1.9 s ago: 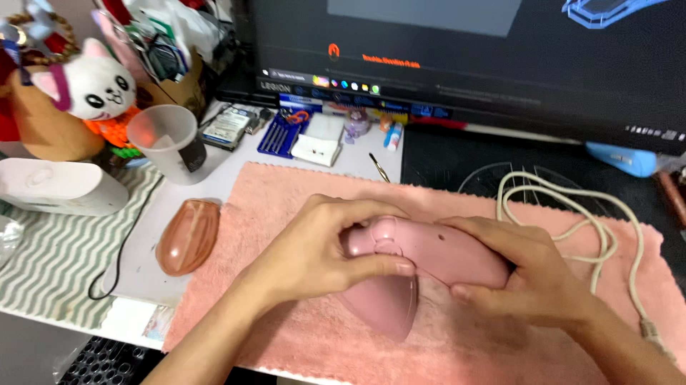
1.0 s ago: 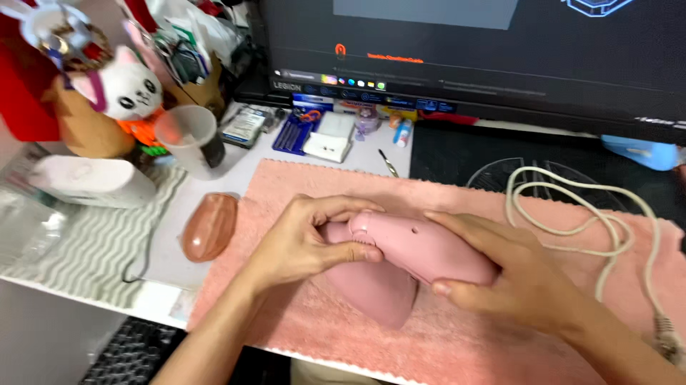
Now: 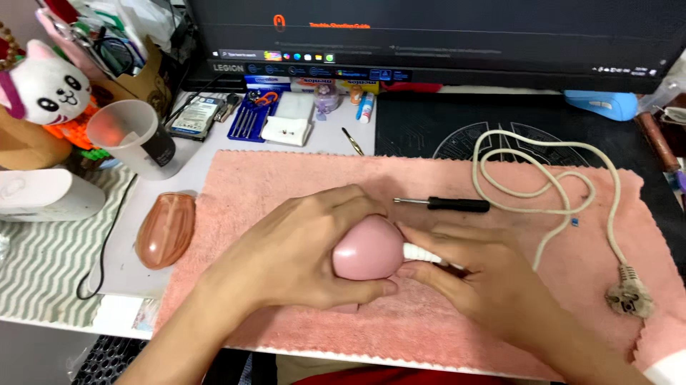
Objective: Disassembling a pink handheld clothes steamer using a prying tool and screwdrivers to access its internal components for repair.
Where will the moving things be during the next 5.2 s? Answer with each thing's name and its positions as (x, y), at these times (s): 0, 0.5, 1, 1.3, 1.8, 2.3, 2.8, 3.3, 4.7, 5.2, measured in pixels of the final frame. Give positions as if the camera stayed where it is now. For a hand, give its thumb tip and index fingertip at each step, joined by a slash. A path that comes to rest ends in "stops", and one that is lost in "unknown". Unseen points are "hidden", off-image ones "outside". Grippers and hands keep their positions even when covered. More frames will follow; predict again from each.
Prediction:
pink handheld clothes steamer: (364, 251) (363, 255) (365, 255) (369, 253) (371, 255) (342, 253) (360, 255) (354, 234) (362, 246) (410, 245)
thin metal precision screwdriver: hidden (455, 233) (455, 233) (455, 233) (455, 233) (455, 233) hidden hidden hidden (548, 162)
left hand: (391, 293)/(384, 229) (388, 293)/(386, 231) (389, 297)/(393, 235) (386, 298)/(390, 241) (395, 315)/(401, 225) (314, 279)/(305, 213) (354, 258)/(341, 218) (335, 235)/(336, 201) (355, 260)/(325, 254) (406, 266)/(373, 265)
right hand: (407, 269)/(395, 227) (414, 270)/(403, 234) (437, 275)/(420, 245) (445, 255)/(421, 246) (429, 266)/(421, 241) (455, 268)/(437, 242) (454, 300)/(456, 209) (421, 249)/(411, 188) (484, 226)/(473, 224) (563, 141)/(547, 173)

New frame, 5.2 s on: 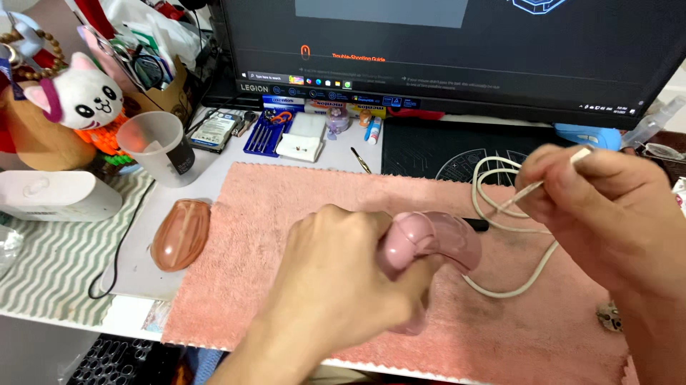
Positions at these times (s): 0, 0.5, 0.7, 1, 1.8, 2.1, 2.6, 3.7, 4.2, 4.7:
pink handheld clothes steamer: (420, 251) (404, 257) (391, 263) (376, 287) (360, 261) (368, 252) (362, 246) (342, 243) (343, 239) (344, 233)
thin metal precision screwdriver: (541, 183) (428, 185) (396, 196) (331, 243) (357, 204) (457, 183) (429, 244) (397, 216) (355, 219) (349, 222)
left hand: (417, 269)/(385, 269) (413, 261)/(375, 259) (398, 260)/(376, 246) (378, 262)/(336, 278) (367, 259)/(332, 273) (359, 251)/(342, 265) (344, 232)/(314, 256) (334, 220)/(333, 229) (331, 216)/(324, 234) (326, 216)/(323, 233)
right hand: (553, 165)/(540, 192) (417, 191)/(411, 190) (390, 201)/(381, 203) (387, 237)/(376, 257) (338, 177)/(334, 188) (441, 181)/(454, 174) (425, 248)/(412, 230) (395, 221)/(384, 215) (377, 239)/(366, 227) (368, 252)/(355, 236)

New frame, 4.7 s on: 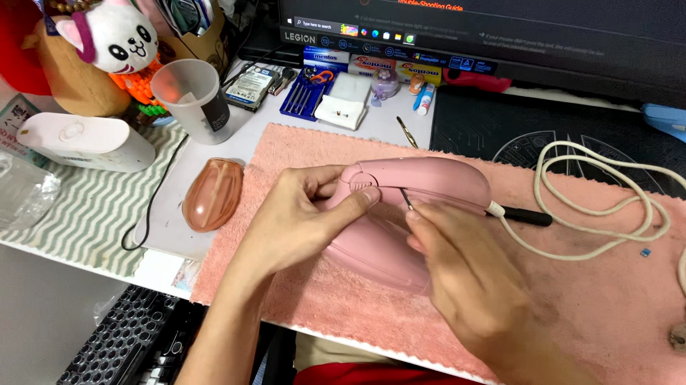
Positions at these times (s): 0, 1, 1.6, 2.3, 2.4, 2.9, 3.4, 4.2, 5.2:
pink handheld clothes steamer: (394, 214) (395, 210) (401, 206) (402, 215) (401, 225) (440, 225) (411, 233) (403, 259) (388, 246)
thin metal precision screwdriver: (408, 203) (407, 201) (429, 218) (421, 222) (448, 239) (470, 232) (492, 225) (498, 292) (494, 326)
left hand: (376, 191)/(370, 211) (371, 192)/(354, 213) (373, 198)/(381, 196) (375, 209)/(376, 199) (380, 219)/(376, 200) (403, 274)/(409, 202) (363, 268)/(372, 215) (354, 290)/(370, 247) (346, 290)/(342, 198)
right hand: (426, 240)/(413, 220) (417, 235)/(407, 213) (430, 222)/(410, 211) (432, 237)/(406, 235) (451, 248)/(428, 248) (552, 219)/(517, 200) (476, 281)/(468, 202) (464, 323)/(477, 233) (480, 300)/(485, 264)

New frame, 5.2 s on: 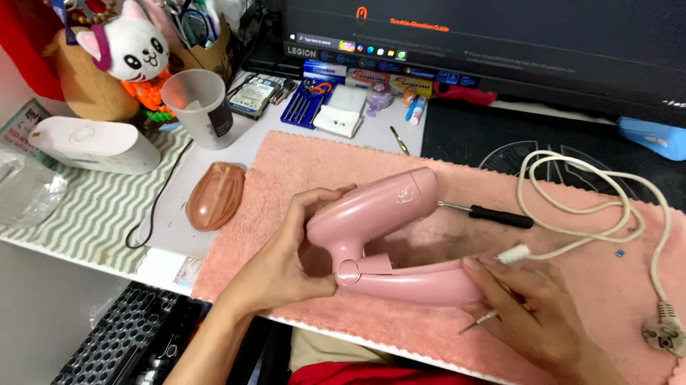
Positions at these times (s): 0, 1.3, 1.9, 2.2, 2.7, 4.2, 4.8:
pink handheld clothes steamer: (381, 244) (405, 245) (378, 222) (374, 219) (379, 222) (369, 217) (397, 240)
thin metal precision screwdriver: (479, 321) (441, 240) hidden hidden hidden hidden (490, 245)
oval pink steamer nozzle faceplate: (427, 190) (434, 203) (388, 134) (375, 126) (384, 130) (354, 122) (406, 183)
left hand: (341, 283)/(338, 197) (408, 222)/(434, 181) (381, 174)/(366, 114) (370, 170)/(350, 105) (380, 173)/(358, 105) (359, 145)/(349, 114) (408, 212)/(393, 162)
right hand: (467, 297)/(470, 262) (453, 241)/(439, 247) (425, 326)/(407, 268) (420, 330)/(407, 255) (383, 216)/(358, 208) (430, 322)/(418, 239) (456, 284)/(452, 232)

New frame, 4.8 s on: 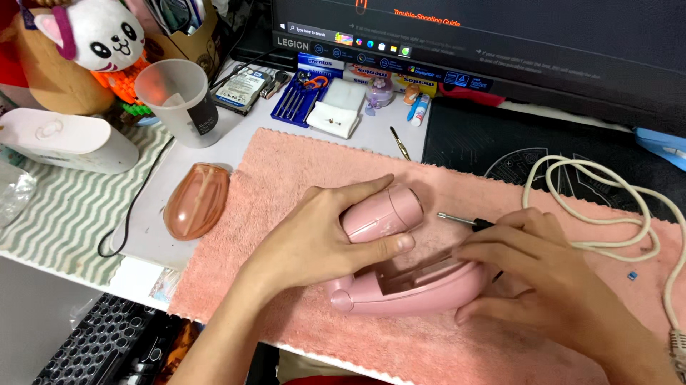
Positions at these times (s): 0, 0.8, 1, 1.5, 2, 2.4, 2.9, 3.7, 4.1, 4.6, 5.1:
pink handheld clothes steamer: (394, 267) (404, 268) (402, 272) (403, 269) (408, 273) (412, 273) (409, 276) (412, 283) (411, 286) (407, 291) (405, 292)
thin metal precision screwdriver: (497, 276) (445, 222) (445, 222) (442, 231) (438, 238) (440, 227) (433, 222) (426, 228) (427, 230) (481, 224) hidden
oval pink steamer nozzle faceplate: (406, 205) (409, 216) (409, 220) (409, 214) (414, 196) (418, 197) (417, 200) (419, 201) (421, 204) (424, 204) (433, 208)
left hand: (407, 243)/(392, 178) (401, 249)/(400, 190) (398, 255)/(405, 196) (398, 253)/(402, 188) (401, 235)/(400, 180) (408, 237)/(403, 178) (413, 241)/(402, 180) (420, 230)/(395, 168) (421, 237)/(397, 171) (429, 231)/(413, 176) (433, 240)/(435, 161)
right hand: (458, 315)/(455, 259) (408, 239)/(396, 206) (408, 245)/(398, 208) (445, 245)/(433, 194) (453, 248)/(434, 243) (446, 238)/(450, 251) (441, 228)/(422, 222) (431, 235)/(425, 247) (431, 236)/(439, 256) (453, 233)/(451, 233) (436, 231)/(432, 181)

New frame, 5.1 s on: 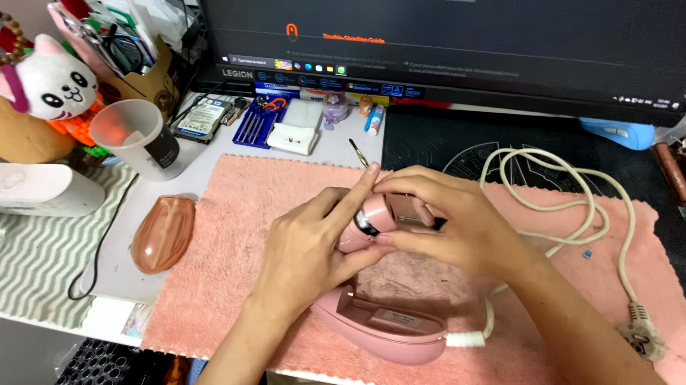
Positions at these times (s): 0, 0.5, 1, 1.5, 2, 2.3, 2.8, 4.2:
pink handheld clothes steamer: (362, 297) (357, 297) (350, 294) (354, 297) (344, 308) (347, 312) (354, 318) (364, 309)
oval pink steamer nozzle faceplate: (381, 214) (377, 216) (361, 220) (366, 224) (361, 229) (373, 229) (379, 229) (416, 198)
left hand: (387, 244)/(375, 170) (388, 245)/(364, 206) (375, 255)/(340, 203) (378, 259)/(347, 205) (374, 268)/(339, 206) (375, 261)/(358, 210) (382, 266)/(369, 214) (388, 253)/(376, 179)
right hand: (386, 236)/(375, 189) (382, 248)/(371, 191) (373, 242)/(351, 193) (378, 240)/(364, 201) (380, 244)/(362, 206) (386, 262)/(365, 196) (392, 251)/(380, 203) (438, 202)/(398, 186)

